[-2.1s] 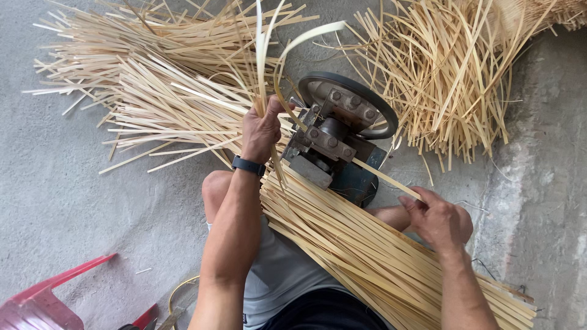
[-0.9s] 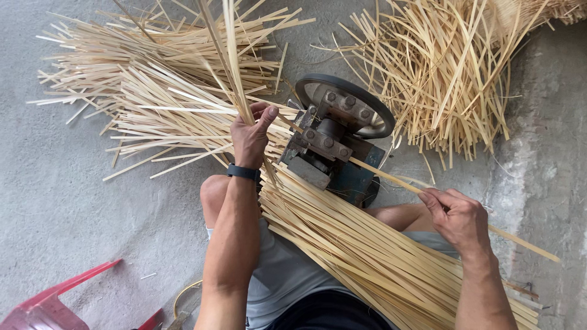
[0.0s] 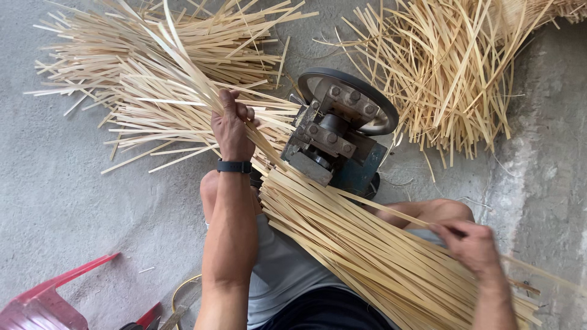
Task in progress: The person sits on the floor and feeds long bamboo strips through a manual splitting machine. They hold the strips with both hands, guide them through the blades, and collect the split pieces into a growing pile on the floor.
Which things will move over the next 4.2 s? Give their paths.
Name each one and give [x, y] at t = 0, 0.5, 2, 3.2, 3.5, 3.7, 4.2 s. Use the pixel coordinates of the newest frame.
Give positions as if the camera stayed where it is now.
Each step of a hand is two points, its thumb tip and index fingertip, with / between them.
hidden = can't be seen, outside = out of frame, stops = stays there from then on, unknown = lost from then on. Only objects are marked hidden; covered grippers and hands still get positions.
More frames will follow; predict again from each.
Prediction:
bunch of split bamboo strips: [209, 93] [238, 91] [239, 92] [234, 90] [249, 89] [256, 90] [237, 92]
bamboo strip: [454, 235] [468, 219] hidden hidden hidden hidden hidden
bamboo strip: hidden hidden hidden [468, 219] [368, 165] [293, 122] hidden
left hand: [223, 94]/[238, 96] [268, 97]/[268, 97] [270, 98]/[270, 99] [260, 94]/[264, 98] [277, 97]/[280, 98] [275, 94]/[283, 96] [255, 93]/[265, 98]
right hand: [433, 232]/[434, 228] [435, 202]/[436, 199] [435, 205]/[437, 202] [444, 204]/[442, 202] [426, 201]/[429, 196] [387, 230]/[392, 220] [427, 231]/[428, 226]

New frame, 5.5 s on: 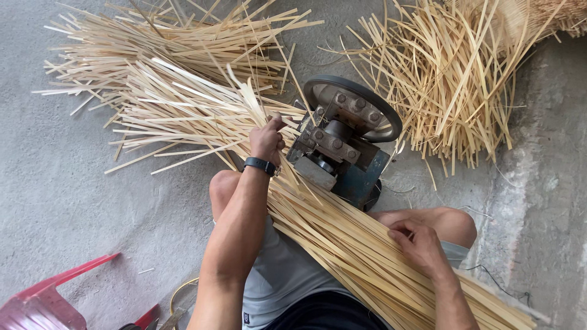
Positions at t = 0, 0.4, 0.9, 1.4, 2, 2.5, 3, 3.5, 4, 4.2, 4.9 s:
bunch of split bamboo strips: [261, 121] [205, 100] [216, 99] [248, 95] [245, 99] [242, 97] [241, 97] [246, 97] [246, 98] [242, 97] [260, 96]
bamboo strip: hidden [456, 248] [449, 214] [361, 165] hidden hidden hidden hidden hidden hidden hidden
bamboo strip: hidden hidden hidden hidden [458, 238] [469, 223] [375, 173] hidden hidden hidden hidden
bamboo strip: hidden hidden hidden hidden hidden hidden hidden hidden [433, 250] [450, 238] [365, 168]
left hand: [279, 112]/[281, 117] [224, 100]/[238, 96] [234, 100]/[247, 103] [278, 101]/[279, 103] [264, 100]/[269, 104] [267, 102]/[270, 106] [266, 100]/[267, 106] [272, 101]/[274, 108] [273, 103]/[274, 109] [269, 103]/[272, 107] [282, 102]/[289, 107]
right hand: [391, 233]/[393, 227] [423, 233]/[426, 229] [474, 223]/[481, 227] [421, 205]/[424, 203] [443, 239]/[445, 235] [479, 228]/[486, 229] [400, 212]/[405, 204] [390, 235]/[394, 219] [407, 238]/[406, 233] [455, 241]/[456, 239] [425, 209]/[432, 206]

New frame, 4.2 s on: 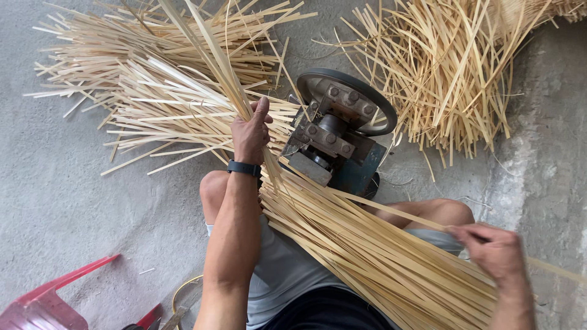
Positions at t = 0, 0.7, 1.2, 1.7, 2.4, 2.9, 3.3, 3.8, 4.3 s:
bunch of split bamboo strips: [236, 93] [254, 92] [180, 86] [148, 90] [244, 92] [222, 90] [209, 92] [224, 93] [221, 94]
bamboo strip: [449, 230] [362, 162] [122, 72] hidden hidden hidden hidden hidden hidden
bamboo strip: hidden hidden [433, 241] [462, 232] [367, 163] [196, 73] hidden hidden hidden
bamboo strip: hidden hidden hidden hidden hidden [442, 235] [467, 214] [359, 153] hidden
left hand: [263, 99]/[266, 103] [276, 97]/[284, 103] [205, 92]/[224, 93] [175, 93]/[189, 102] [267, 93]/[278, 104] [238, 91]/[254, 98] [235, 91]/[240, 106] [240, 91]/[253, 111] [241, 93]/[250, 108]
right hand: [454, 232]/[455, 231] [424, 201]/[431, 198] [400, 229]/[401, 225] [456, 234]/[459, 226] [427, 204]/[435, 200] [415, 230]/[415, 224] [454, 213]/[459, 208] [384, 220]/[386, 211] [470, 227]/[469, 223]

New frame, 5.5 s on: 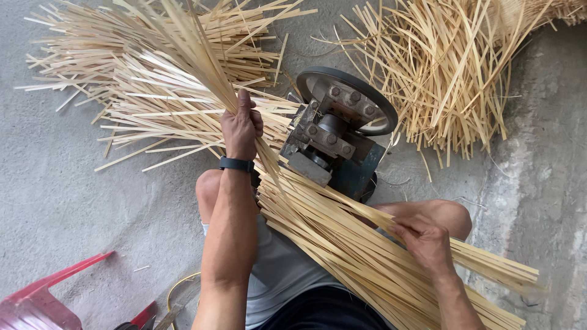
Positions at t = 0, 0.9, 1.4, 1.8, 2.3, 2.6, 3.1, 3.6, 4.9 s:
bunch of split bamboo strips: [222, 90] [229, 90] [231, 92] [229, 95] [231, 94] [231, 92] [250, 91] [238, 90] [233, 90]
bamboo strip: [431, 235] [401, 179] hidden hidden hidden hidden hidden hidden hidden
bamboo strip: hidden hidden [438, 232] [508, 78] hidden hidden hidden hidden hidden
bamboo strip: hidden hidden hidden hidden [449, 235] [466, 210] [357, 160] [218, 73] hidden
left hand: [242, 91]/[253, 107] [259, 95]/[260, 98] [260, 93]/[262, 100] [256, 94]/[258, 102] [256, 95]/[260, 104] [261, 96]/[262, 101] [274, 92]/[284, 102] [253, 89]/[268, 94] [260, 91]/[264, 99]
right hand: [394, 229]/[396, 221] [370, 215]/[376, 203] [430, 226]/[423, 223] [418, 173]/[426, 160] [412, 220]/[411, 219] [460, 204]/[466, 208] [415, 195]/[421, 192] [403, 228]/[403, 222] [408, 213]/[416, 201]

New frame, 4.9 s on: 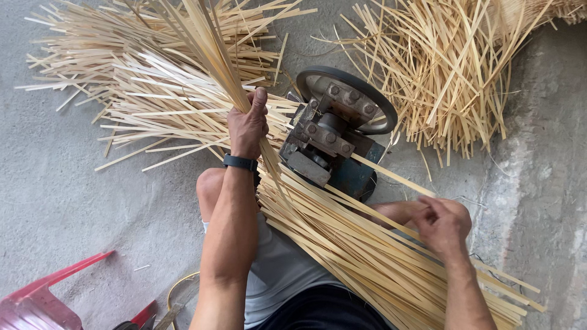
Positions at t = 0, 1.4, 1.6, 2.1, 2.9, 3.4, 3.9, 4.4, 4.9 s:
bunch of split bamboo strips: [234, 90] [244, 91] [242, 91] [241, 89] [229, 87] [209, 92] [210, 90] [235, 101] [194, 88]
bamboo strip: [431, 241] [431, 241] [450, 237] [465, 215] [216, 75] hidden hidden hidden hidden
bamboo strip: hidden hidden hidden hidden hidden [434, 242] [466, 213] [363, 154] hidden
left hand: [261, 90]/[265, 99] [274, 95]/[276, 99] [270, 95]/[272, 99] [273, 97]/[271, 97] [251, 89]/[261, 94] [226, 87]/[240, 92] [231, 88]/[243, 93] [271, 124]/[275, 134] [227, 112]/[242, 112]
right hand: [408, 213]/[416, 200] [395, 210]/[403, 201] [412, 226]/[412, 221] [449, 204]/[447, 203] [390, 232]/[391, 228] [398, 232]/[398, 226] [488, 220]/[493, 222] [363, 179]/[369, 155] [442, 171]/[446, 160]

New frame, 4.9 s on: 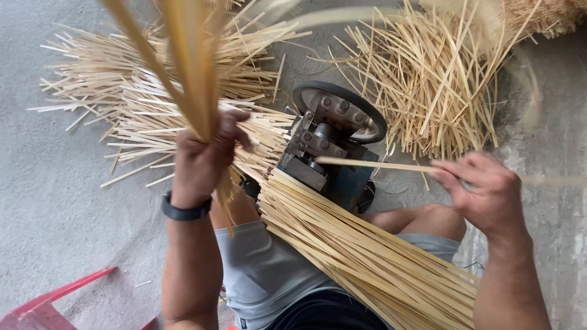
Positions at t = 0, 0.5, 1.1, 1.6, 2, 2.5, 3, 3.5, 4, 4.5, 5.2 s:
bunch of split bamboo strips: [199, 101] [204, 99] [200, 111] [203, 110] [235, 106] [247, 106] [206, 107] [233, 105] [238, 104] [238, 106] [250, 105]
bamboo strip: [440, 171] [456, 219] hidden hidden hidden hidden hidden hidden hidden hidden hidden
bamboo strip: hidden hidden [410, 237] [466, 225] [410, 195] [231, 94] hidden hidden hidden hidden hidden
bamboo strip: hidden hidden hidden hidden hidden [411, 243] [461, 221] [398, 189] hidden hidden hidden
bamboo strip: hidden hidden hidden hidden hidden hidden hidden hidden [448, 249] [466, 221] [234, 96]
left hand: [229, 122]/[243, 122] [232, 106]/[244, 109] [231, 111]/[237, 116] [234, 112]/[239, 116] [266, 112]/[264, 111] [266, 105]/[276, 109] [223, 105]/[239, 110] [265, 109]/[265, 113] [266, 108]/[270, 111] [268, 111]/[269, 113] [269, 107]/[280, 113]
right hand: [433, 174]/[436, 164] [377, 187]/[381, 175] [380, 228]/[381, 222] [457, 222]/[460, 222] [403, 196]/[408, 190] [382, 232]/[383, 227] [460, 227]/[462, 222] [402, 203]/[408, 191] [405, 233]/[404, 228] [463, 214]/[463, 214] [386, 231]/[387, 227]

